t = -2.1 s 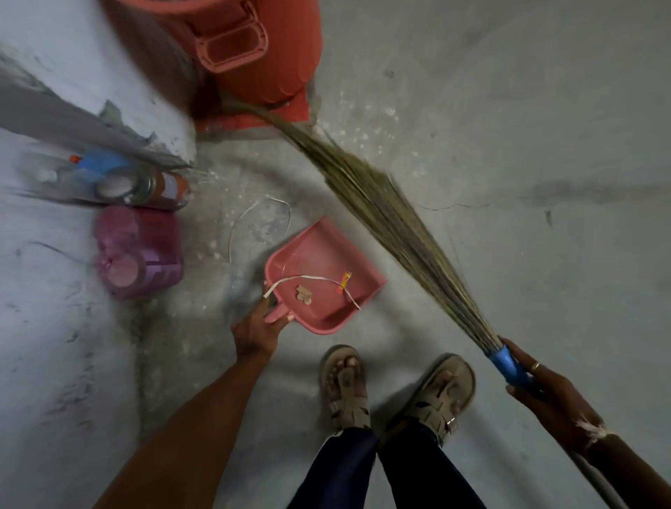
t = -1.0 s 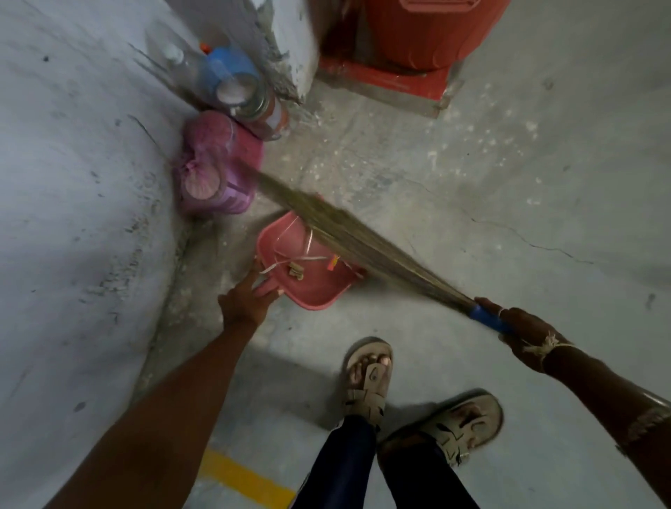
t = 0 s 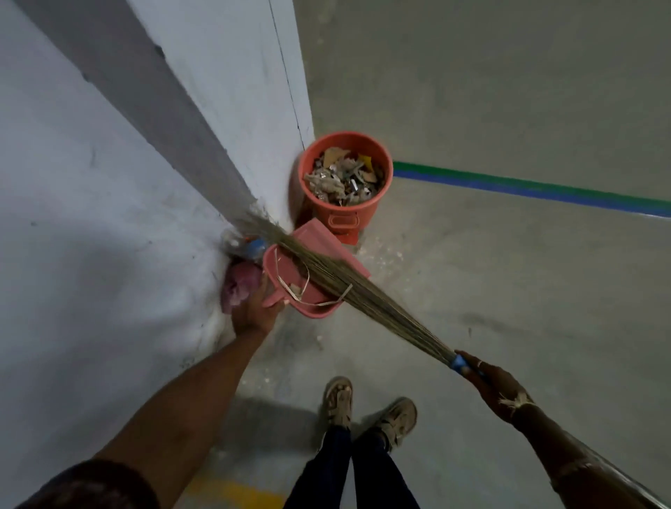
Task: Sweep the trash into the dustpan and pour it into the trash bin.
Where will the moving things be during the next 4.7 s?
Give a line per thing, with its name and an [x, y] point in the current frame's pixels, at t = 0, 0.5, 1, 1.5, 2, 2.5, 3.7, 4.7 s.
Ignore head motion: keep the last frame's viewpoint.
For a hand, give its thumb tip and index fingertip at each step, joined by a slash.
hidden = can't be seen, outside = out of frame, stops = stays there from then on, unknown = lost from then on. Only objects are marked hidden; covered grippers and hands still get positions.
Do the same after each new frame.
grass broom with blue and metal handle: [435, 349] [514, 316] [522, 281] [488, 205] [469, 162] [465, 131] [479, 133] [514, 105]
pink plastic dustpan: [312, 270] [329, 186] [335, 149] [336, 124] [336, 111] [339, 110] [346, 102] [369, 106]
thin white string scrap: [294, 269] [316, 206] [329, 169] [326, 147] [326, 130] hidden hidden hidden
thick white strip scrap: [318, 304] [340, 238] [358, 199] [365, 161] [358, 133] hidden hidden hidden
left hand: [291, 300]/[266, 274] [298, 222]/[266, 187] [303, 175]/[273, 142] [322, 141]/[294, 117] [320, 113]/[303, 102] [314, 99]/[308, 105] [337, 109]/[316, 121] [361, 105]/[359, 127]
right hand: [460, 372]/[456, 354] [547, 330]/[530, 325] [557, 294]/[544, 302] [515, 214]/[510, 220] [493, 173]/[490, 169] [485, 141]/[488, 138] [496, 143]/[492, 141] [506, 107]/[501, 98]

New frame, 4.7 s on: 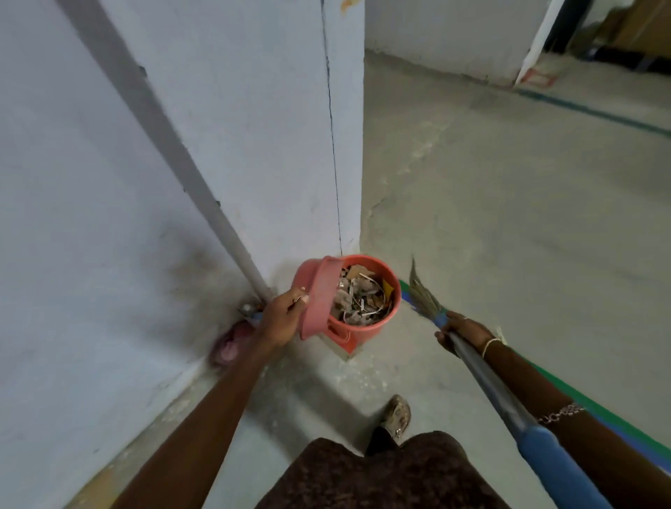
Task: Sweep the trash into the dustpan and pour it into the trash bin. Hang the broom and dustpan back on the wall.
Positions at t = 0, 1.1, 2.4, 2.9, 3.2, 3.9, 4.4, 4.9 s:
grass broom with blue and metal handle: [453, 334] [405, 462] outside outside outside outside outside outside
pink plastic dustpan: [318, 296] [327, 451] outside [51, 464] [17, 388] outside outside outside
left hand: [307, 295]/[307, 305] [311, 434]/[323, 440] outside outside outside unknown
right hand: [446, 332]/[444, 323] [382, 453]/[396, 459] outside outside outside unknown

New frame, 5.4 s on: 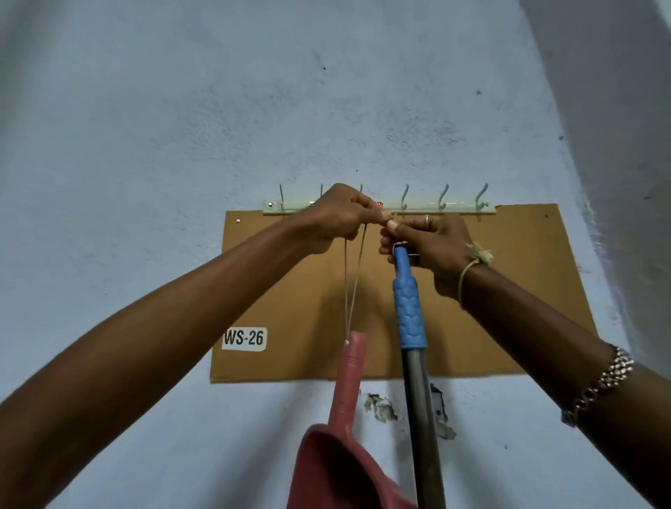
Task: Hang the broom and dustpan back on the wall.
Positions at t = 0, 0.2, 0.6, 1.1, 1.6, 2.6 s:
grass broom with blue and metal handle: [416, 378] [400, 353] [375, 322] [381, 309] [386, 321] [375, 320]
pink plastic dustpan: [341, 472] [353, 437] [337, 392] [353, 390] [330, 403] [319, 411]
left hand: [385, 218]/[380, 227] [358, 190]/[363, 194] [327, 176]/[333, 175] [322, 190]/[322, 184] [316, 195]/[316, 188] [365, 190]/[355, 195]
right hand: [391, 226]/[386, 233] [373, 196]/[376, 205] [353, 177]/[362, 183] [364, 184]/[360, 186] stops

